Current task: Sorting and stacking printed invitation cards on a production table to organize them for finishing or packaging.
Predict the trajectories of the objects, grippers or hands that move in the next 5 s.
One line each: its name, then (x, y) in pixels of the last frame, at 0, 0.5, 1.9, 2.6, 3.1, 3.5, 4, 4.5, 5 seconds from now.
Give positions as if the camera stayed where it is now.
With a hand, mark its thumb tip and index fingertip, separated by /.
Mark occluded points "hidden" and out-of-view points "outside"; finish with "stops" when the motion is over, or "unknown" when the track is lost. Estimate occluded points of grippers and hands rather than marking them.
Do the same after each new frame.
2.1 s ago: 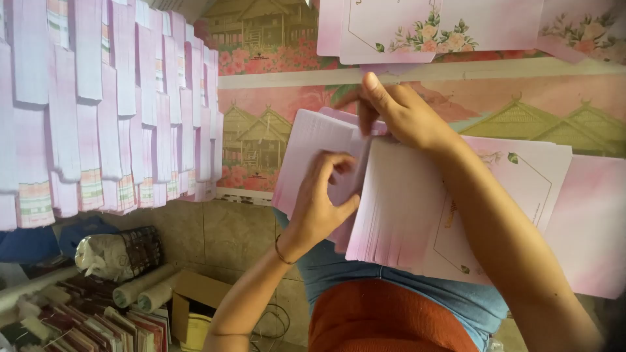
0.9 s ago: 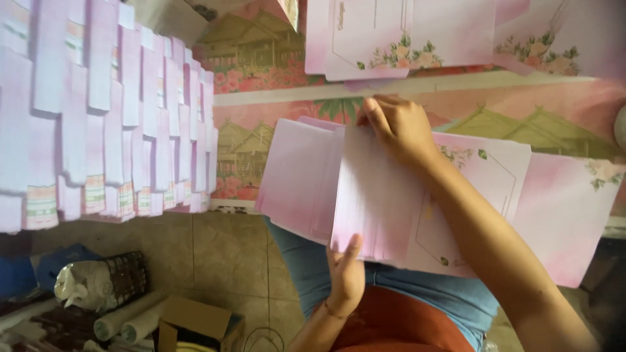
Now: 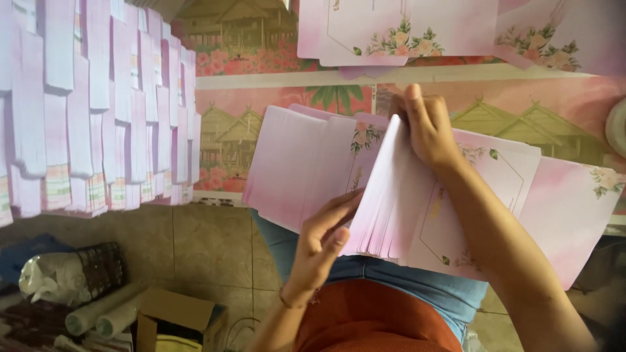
stack of pink floral invitation cards: (430, 196) (431, 183) (440, 188) stops
left hand: (346, 230)/(365, 194) (382, 216)/(380, 188) (344, 177)/(341, 140) (371, 206)/(372, 186) (351, 182)/(346, 150) (376, 203)/(375, 186) (364, 189)/(362, 158) (386, 205)/(386, 186) (387, 206)/(387, 188)
right hand: (413, 88)/(405, 130) (429, 90)/(408, 143) (397, 102)/(374, 108) (420, 89)/(399, 136) (408, 93)/(375, 88) (428, 86)/(386, 114) (421, 89)/(380, 106) (420, 87)/(391, 131) (435, 79)/(404, 131)

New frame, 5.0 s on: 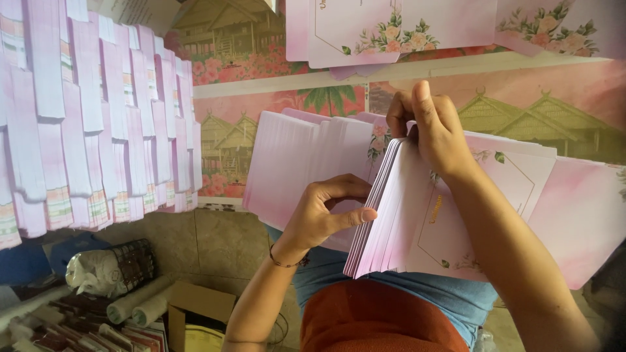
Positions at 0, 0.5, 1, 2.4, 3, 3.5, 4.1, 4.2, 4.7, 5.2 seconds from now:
left hand: (373, 216)/(375, 195) (349, 187)/(343, 145) (380, 218)/(381, 191) (385, 220)/(387, 194) (384, 215)/(386, 191) (382, 213)/(385, 192) (392, 221)/(389, 198) (392, 221)/(391, 199) stops
right hand: (419, 81)/(393, 134) (399, 87)/(370, 113) (410, 89)/(377, 126) (416, 88)/(376, 128) (420, 85)/(379, 127) (424, 88)/(383, 132) (414, 97)/(373, 130) (416, 95)/(376, 129) stops

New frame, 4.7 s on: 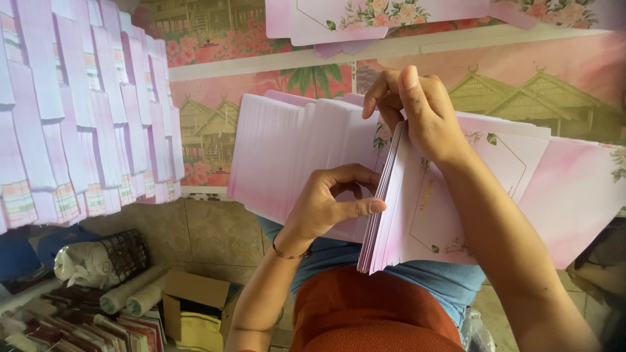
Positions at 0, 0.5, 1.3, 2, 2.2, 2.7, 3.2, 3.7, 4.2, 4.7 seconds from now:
stack of pink floral invitation cards: (421, 183) (420, 181) (414, 178) (391, 174) (394, 178) (364, 162) (378, 164) (377, 175) (357, 155) (377, 134)
stack of pink floral invitation cards: (377, 18) (377, 18) (377, 18) outside outside stops
left hand: (380, 209)/(381, 184) (381, 205)/(383, 183) (396, 232)/(365, 194) outside (251, 82)/(212, 52) (274, 120)/(256, 121) (287, 184)/(263, 166) (237, 222)/(163, 190) (218, 216)/(164, 182) (213, 209)/(158, 188)
right hand: (407, 67)/(363, 113) (405, 67)/(364, 112) (364, 104)/(368, 120) (589, 227)/(549, 230) (539, 213)/(510, 234) (433, 212)/(413, 216) (451, 226)/(466, 207) (506, 245)/(569, 162) (441, 228)/(493, 148) (310, 227)/(341, 136)

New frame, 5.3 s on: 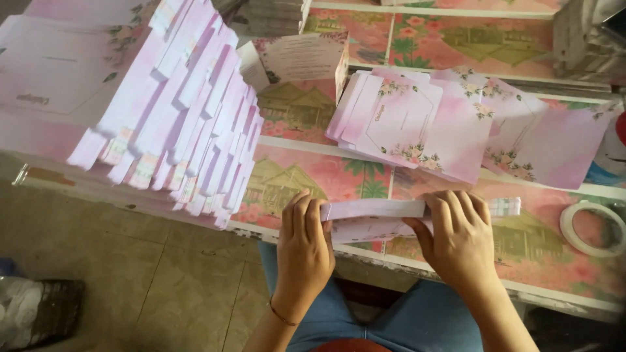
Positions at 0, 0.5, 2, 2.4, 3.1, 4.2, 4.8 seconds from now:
stack of pink floral invitation cards: (416, 213) (423, 211) (405, 202) (411, 206) (367, 148) outside outside
left hand: (330, 220)/(320, 199) (333, 227)/(329, 207) (330, 208)/(298, 172) (322, 214)/(306, 188) (254, 214)/(246, 190) (101, 130)/(101, 115) (360, 122)/(335, 121)
right hand: (407, 217)/(425, 202) (352, 208)/(361, 212) (459, 220)/(467, 186) (454, 228)/(453, 215) unknown

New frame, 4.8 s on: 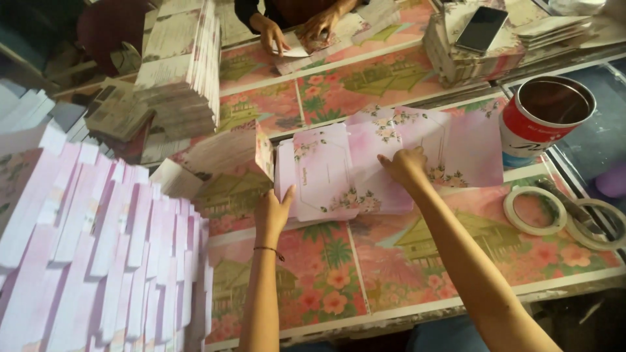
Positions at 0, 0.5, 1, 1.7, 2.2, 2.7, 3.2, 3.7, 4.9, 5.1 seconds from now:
stack of pink floral invitation cards: (342, 168) (350, 172) (362, 296) (370, 331) (350, 233) (356, 238) (344, 268) (384, 300) (387, 283) (388, 276)
left hand: (294, 189)/(273, 194) (307, 187)/(279, 192) (310, 340)/(303, 336) outside/(301, 348) (314, 264)/(307, 273) (314, 266)/(309, 281) unknown
right hand: (379, 155)/(406, 160) (381, 152)/(406, 156) (428, 250)/(452, 270) (423, 315)/(433, 303) (386, 193)/(405, 173) (388, 187)/(406, 189) (438, 269)/(431, 243) (474, 284)/(448, 274) (407, 294)/(429, 233) (373, 296)/(393, 236)

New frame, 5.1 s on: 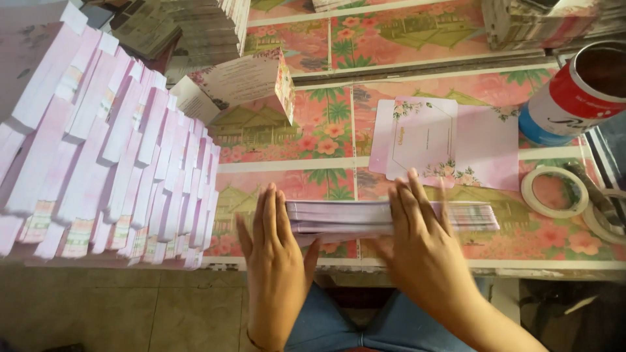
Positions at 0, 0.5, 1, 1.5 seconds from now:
stack of pink floral invitation cards: (389, 217) (381, 221) (394, 240) (389, 234)
left hand: (302, 240)/(278, 194) (297, 241)/(285, 215) (316, 259)/(285, 221) (314, 248)/(286, 213)
right hand: (370, 238)/(403, 183) (377, 230)/(386, 212) (356, 270)/(369, 212) (311, 272)/(340, 202)

